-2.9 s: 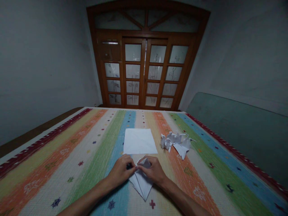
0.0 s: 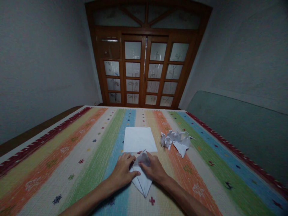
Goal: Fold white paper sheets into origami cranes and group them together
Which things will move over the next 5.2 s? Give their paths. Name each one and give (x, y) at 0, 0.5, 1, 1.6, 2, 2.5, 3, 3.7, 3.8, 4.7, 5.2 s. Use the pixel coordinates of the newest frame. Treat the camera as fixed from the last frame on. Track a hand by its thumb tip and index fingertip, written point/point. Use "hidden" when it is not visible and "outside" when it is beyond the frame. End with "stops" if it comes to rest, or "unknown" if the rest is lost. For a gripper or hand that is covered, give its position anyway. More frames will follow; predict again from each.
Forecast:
partly folded white origami paper: (142, 175) (141, 175) (142, 174) (141, 174) (141, 174) (135, 171) stops
left hand: (139, 173)/(137, 165) (141, 185)/(137, 162) (139, 168)/(135, 164) (134, 165)/(133, 165) (135, 166)/(136, 164) (129, 163)/(129, 163) (129, 163)/(131, 161) (133, 165)/(133, 164) (134, 165)/(133, 165) unknown
right hand: (141, 164)/(137, 155) (141, 164)/(137, 155) (142, 163)/(138, 155) (142, 164)/(138, 156) (141, 164)/(138, 156) (147, 158)/(144, 152) (143, 169)/(139, 159) (144, 164)/(138, 155) (144, 163)/(138, 155) (145, 168)/(137, 158) (142, 166)/(137, 159)

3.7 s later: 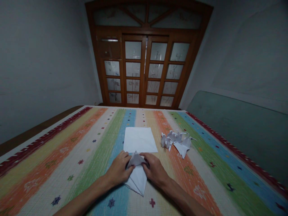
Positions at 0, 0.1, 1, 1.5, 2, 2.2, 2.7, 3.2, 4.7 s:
right hand: (145, 165)/(138, 156) (145, 164)/(138, 156) (145, 169)/(138, 158) (142, 167)/(137, 159) (138, 167)/(137, 166) (137, 168)/(136, 167) (140, 172)/(136, 173) (136, 195)/(136, 189) (137, 178)/(134, 159)

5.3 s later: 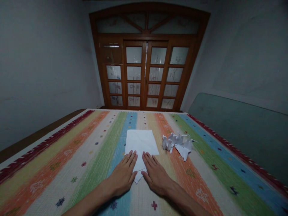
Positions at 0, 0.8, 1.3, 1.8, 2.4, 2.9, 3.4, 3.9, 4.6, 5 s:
partly folded white origami paper: (139, 169) (139, 168) (138, 168) (137, 167) (137, 168) (139, 167) (136, 161) (137, 168) (137, 173) (138, 174)
left hand: (136, 172)/(139, 157) (138, 187)/(145, 170) unknown
right hand: (142, 173)/(141, 156) (145, 172)/(141, 157) (145, 173)/(142, 156) (145, 172)/(141, 156) (144, 167)/(140, 166) (145, 161)/(142, 163) (145, 161)/(143, 156) (145, 161)/(143, 158) (146, 167)/(140, 166) (146, 171)/(140, 169)

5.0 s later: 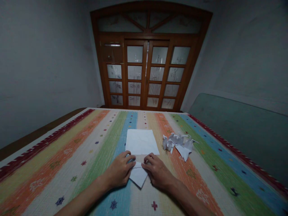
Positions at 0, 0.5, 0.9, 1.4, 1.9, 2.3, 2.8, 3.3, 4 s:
partly folded white origami paper: (138, 174) (138, 174) (139, 173) (140, 172) (139, 168) (138, 163) stops
right hand: (147, 171)/(140, 169) (147, 173)/(141, 173) (153, 171)/(147, 173) (155, 169)/(148, 169) (144, 176)/(145, 173) (145, 170)/(144, 172) (145, 168)/(143, 171) (145, 171)/(144, 174) (146, 170)/(146, 175)

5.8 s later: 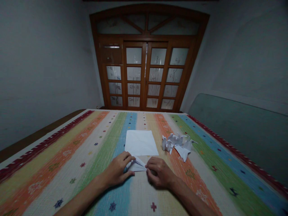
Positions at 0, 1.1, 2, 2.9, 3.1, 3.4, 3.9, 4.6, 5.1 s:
partly folded white origami paper: (138, 165) (139, 171) (139, 171) (139, 171) (139, 172) (138, 171) (138, 170) stops
left hand: (134, 172)/(136, 163) (133, 178)/(133, 175) (134, 178)/(134, 175) (132, 164)/(135, 161) (131, 166)/(136, 159) (131, 166)/(137, 158) (129, 165)/(136, 155) (129, 165)/(135, 150) (128, 163)/(134, 155)

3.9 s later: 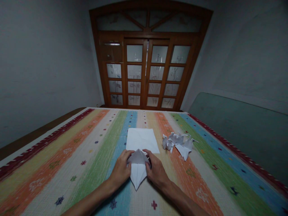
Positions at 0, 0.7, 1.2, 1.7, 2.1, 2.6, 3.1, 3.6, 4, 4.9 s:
left hand: (129, 164)/(137, 154) (129, 163)/(135, 149) (129, 161)/(134, 153) (135, 159)/(136, 154) (136, 161)/(136, 152) (134, 158)/(134, 153) (135, 161)/(135, 155) (135, 165)/(136, 162) (135, 165)/(136, 167) (132, 168)/(136, 169)
right hand: (147, 163)/(142, 151) (148, 163)/(142, 152) (148, 163)/(142, 152) (148, 162)/(144, 150) (148, 161)/(145, 149) (145, 159)/(144, 150) (144, 164)/(143, 151) (144, 168)/(141, 151) (145, 166)/(140, 159) (146, 171)/(143, 173)

